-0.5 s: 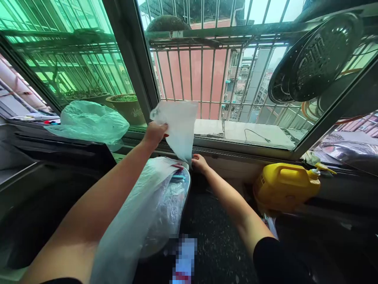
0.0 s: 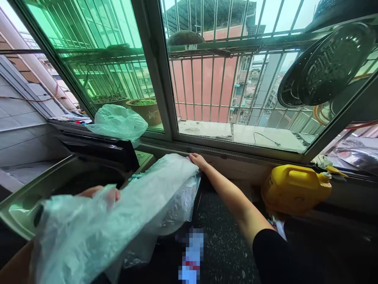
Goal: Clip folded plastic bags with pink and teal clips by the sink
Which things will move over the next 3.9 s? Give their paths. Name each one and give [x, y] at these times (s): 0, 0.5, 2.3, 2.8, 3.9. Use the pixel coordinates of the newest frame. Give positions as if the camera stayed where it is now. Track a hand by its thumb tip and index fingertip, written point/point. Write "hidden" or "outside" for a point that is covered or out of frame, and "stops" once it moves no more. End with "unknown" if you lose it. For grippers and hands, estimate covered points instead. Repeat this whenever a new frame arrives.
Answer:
large translucent folded plastic bag: [112, 221] [122, 239] outside outside outside
pink sealing clip: hidden [187, 163] outside outside outside
right hand: [188, 155]/[187, 158] [187, 165]/[191, 168] outside outside outside

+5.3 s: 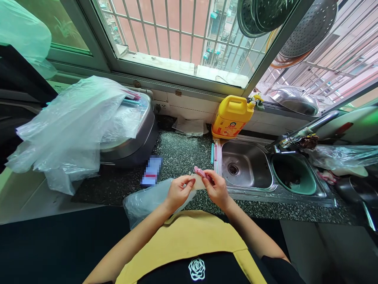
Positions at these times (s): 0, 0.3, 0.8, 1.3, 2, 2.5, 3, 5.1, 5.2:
large translucent folded plastic bag: [152, 202] [152, 202] [150, 202] [150, 202] [149, 205] [185, 187] [196, 177] [179, 121] [179, 123]
pink sealing clip: [200, 172] [216, 167] [200, 172] [217, 173] [204, 181] [230, 161] [237, 151] [203, 140] [201, 140]
left hand: [195, 180]/[196, 187] [193, 179]/[192, 188] [193, 178]/[195, 167] [190, 176]/[193, 169] [194, 181]/[192, 170] [174, 177]/[172, 170] [192, 181]/[196, 172] [183, 124]/[182, 120] [183, 126]/[181, 122]
right hand: [203, 179]/[201, 174] [214, 169]/[212, 167] [204, 177]/[201, 174] [220, 174]/[218, 170] [198, 182]/[199, 183] [225, 161]/[224, 163] [231, 151]/[231, 154] [204, 126]/[205, 127] [204, 127]/[204, 127]

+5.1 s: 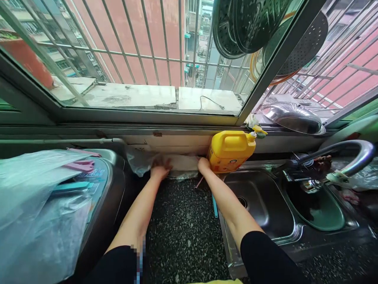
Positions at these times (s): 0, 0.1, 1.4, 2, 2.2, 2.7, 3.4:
pink sealing clip: [200, 181] [197, 180] outside outside outside outside outside
left hand: [171, 167]/[170, 159] [172, 167]/[169, 160] [203, 280]/[207, 257] outside outside outside outside
right hand: [198, 164]/[199, 162] [197, 163]/[198, 162] outside outside outside outside outside

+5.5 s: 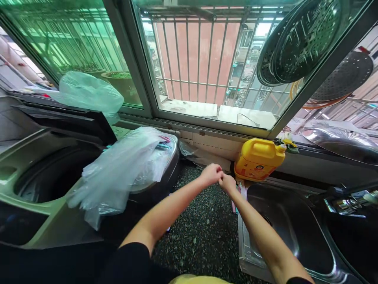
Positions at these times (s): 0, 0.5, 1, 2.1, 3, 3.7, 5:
narrow translucent folded plastic bag: hidden [146, 147] [143, 152] [123, 156] [190, 268] outside [207, 270]
pink sealing clip: [165, 140] [165, 140] [165, 139] [143, 139] [194, 238] [223, 264] [213, 244]
left hand: [220, 173]/[220, 172] [157, 129]/[150, 125] [154, 131]/[154, 128] [136, 125]/[127, 126] [182, 270]/[189, 252] [209, 251]/[207, 263] [203, 229]/[203, 242]
right hand: [218, 177]/[218, 179] [171, 135]/[170, 137] [166, 136]/[168, 137] [138, 128]/[142, 135] [200, 245]/[196, 235] [236, 273]/[230, 265] [225, 254]/[216, 243]

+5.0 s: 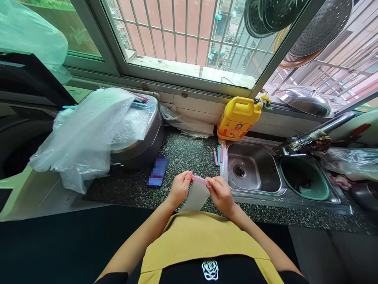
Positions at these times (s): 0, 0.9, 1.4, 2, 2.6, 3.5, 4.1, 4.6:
narrow translucent folded plastic bag: [196, 197] [190, 196] [190, 197] [190, 197] [189, 200] stops
pink sealing clip: [200, 180] [190, 176] [192, 177] [196, 173] [198, 176] [198, 178] stops
left hand: [191, 172]/[191, 182] [184, 170]/[184, 177] [185, 169]/[186, 178] [195, 177]/[197, 173] [199, 179]/[201, 179] [197, 181]/[200, 182] [195, 181]/[197, 183] [196, 181]/[195, 179]
right hand: [209, 185]/[203, 179] [195, 178]/[192, 176] [199, 182]/[194, 177] [203, 181]/[199, 175] [206, 185]/[202, 177] [203, 185]/[201, 179] [200, 186]/[197, 183] [207, 186]/[205, 183]

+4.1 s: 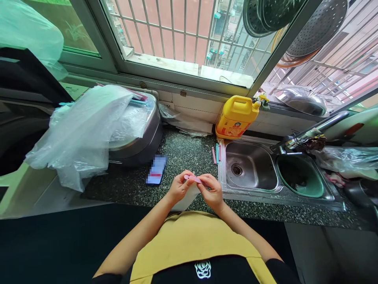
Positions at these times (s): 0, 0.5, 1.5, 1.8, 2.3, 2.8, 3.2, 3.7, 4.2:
narrow translucent folded plastic bag: [187, 198] [186, 196] [188, 194] [191, 193] [191, 196] [196, 190] [202, 166] [192, 102] [184, 118]
pink sealing clip: [194, 179] [195, 177] [214, 181] [216, 179] [210, 196] [222, 185] [236, 167] [222, 136] [208, 137]
left hand: [193, 178]/[195, 181] [195, 178]/[193, 176] [190, 168]/[189, 170] [193, 169]/[191, 169] [198, 171]/[192, 180] [193, 192]/[189, 192] [189, 173]/[188, 174] [183, 92]/[181, 92] [189, 121]/[187, 117]
right hand: [198, 183]/[195, 180] [205, 183]/[203, 180] [221, 175]/[216, 178] [224, 171]/[220, 172] [198, 182]/[199, 182] [219, 165]/[221, 170] [236, 149]/[236, 153] [226, 117]/[224, 120] [209, 122]/[208, 123]

